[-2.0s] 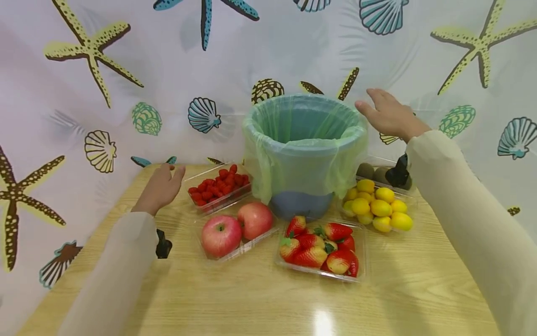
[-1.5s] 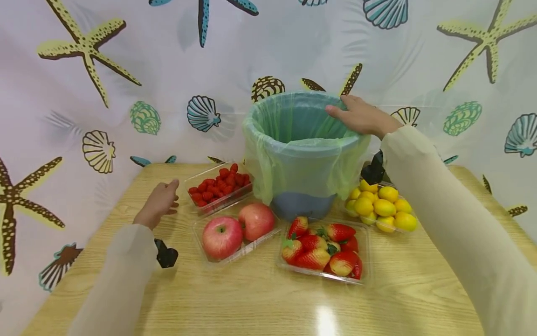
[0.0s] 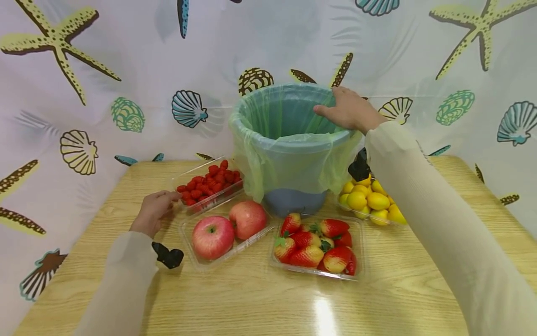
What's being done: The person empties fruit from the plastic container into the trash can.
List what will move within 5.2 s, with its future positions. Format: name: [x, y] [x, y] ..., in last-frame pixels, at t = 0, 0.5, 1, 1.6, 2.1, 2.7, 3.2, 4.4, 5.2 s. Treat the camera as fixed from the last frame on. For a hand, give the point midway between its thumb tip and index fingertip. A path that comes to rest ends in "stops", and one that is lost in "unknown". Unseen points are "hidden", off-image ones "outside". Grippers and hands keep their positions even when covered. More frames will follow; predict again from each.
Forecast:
clear plastic berry container: [207, 186] [207, 186] [206, 185] [206, 186] [201, 187] [184, 174] [170, 156] [174, 100] [231, 89]
pile of small red berries: [209, 184] [208, 182] [207, 183] [208, 183] [202, 184] [187, 172] [175, 156] [180, 100] [235, 88]
left hand: [178, 193] [176, 186] [174, 186] [177, 188] [171, 189] [154, 178] [144, 163] [143, 106] [191, 90]

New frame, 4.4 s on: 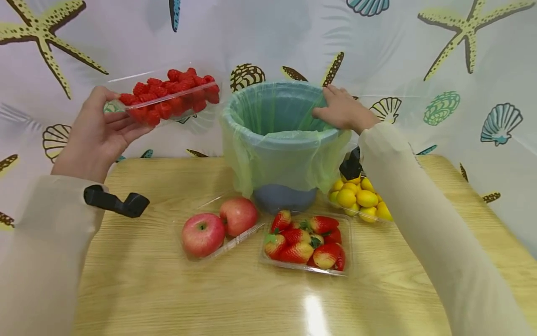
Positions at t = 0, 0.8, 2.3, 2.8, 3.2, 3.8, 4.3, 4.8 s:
clear plastic berry container: [164, 95] [223, 86] [252, 97] [255, 99] [254, 99] [256, 99] [255, 97] [255, 93]
pile of small red berries: [170, 95] [227, 85] [252, 99] [257, 104] [258, 108] stops
left hand: [131, 101] [181, 85] [220, 90] [227, 91] [226, 86] [226, 81] [224, 78] [226, 76]

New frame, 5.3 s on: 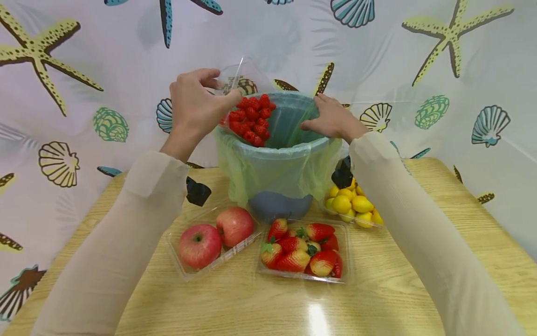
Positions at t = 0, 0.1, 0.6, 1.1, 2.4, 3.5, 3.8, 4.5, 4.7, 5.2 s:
clear plastic berry container: [248, 101] [247, 101] [246, 99] [247, 98] [223, 99] [159, 113] [151, 142] [173, 183] [176, 191] [184, 196]
left hand: [220, 89] [220, 88] [221, 89] [224, 90] [175, 90] [115, 120] [109, 145] [138, 184] [143, 190] [151, 199]

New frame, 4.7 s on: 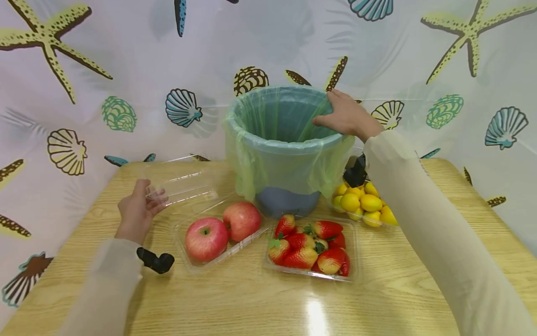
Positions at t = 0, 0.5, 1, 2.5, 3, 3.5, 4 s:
clear plastic berry container: [185, 184] [193, 189] stops
left hand: [150, 181] [159, 191] [163, 193] [161, 224] [173, 232] [176, 234] [174, 227]

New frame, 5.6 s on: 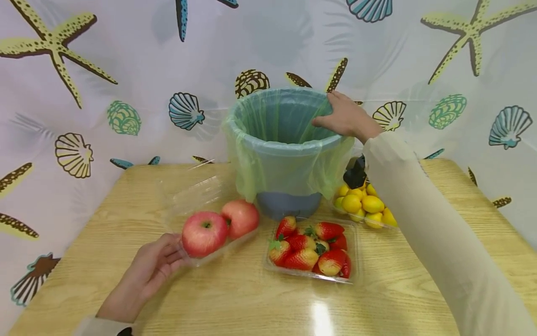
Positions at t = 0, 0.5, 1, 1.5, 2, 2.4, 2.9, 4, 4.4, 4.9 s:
clear plastic apple container: [218, 231] [190, 218] [165, 200] [148, 170] [152, 136] [169, 118] [193, 107] [242, 97] [249, 95] [254, 96]
pinkish red apple: [205, 233] [174, 224] [150, 207] [131, 176] [133, 140] [153, 122] [176, 107] [231, 96] [241, 97] [250, 103]
pinkish red apple: [240, 218] [212, 202] [187, 181] [169, 149] [174, 115] [193, 100] [217, 91] [264, 89] [272, 93] [279, 100]
left hand: [177, 232] [149, 225] [129, 207] [111, 180] [118, 149] [135, 129] [154, 112] [199, 97] [209, 94] [215, 90]

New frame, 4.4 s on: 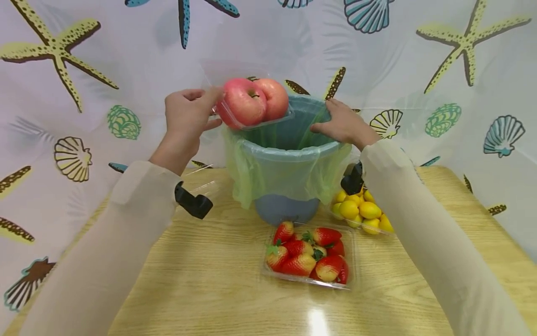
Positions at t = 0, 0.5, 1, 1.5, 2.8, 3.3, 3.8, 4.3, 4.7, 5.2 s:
clear plastic apple container: [249, 101] [254, 102] [259, 104] [261, 106] [256, 103] [249, 96] [242, 97] [228, 103] [216, 111] [178, 124]
pinkish red apple: [242, 103] [250, 109] [258, 114] [261, 116] hidden hidden hidden hidden hidden hidden
pinkish red apple: [272, 99] [278, 107] [283, 115] [284, 118] hidden hidden hidden hidden hidden hidden
left hand: [210, 100] [216, 96] [229, 96] [238, 104] [238, 94] [218, 90] [198, 96] [184, 105] [168, 114] [137, 130]

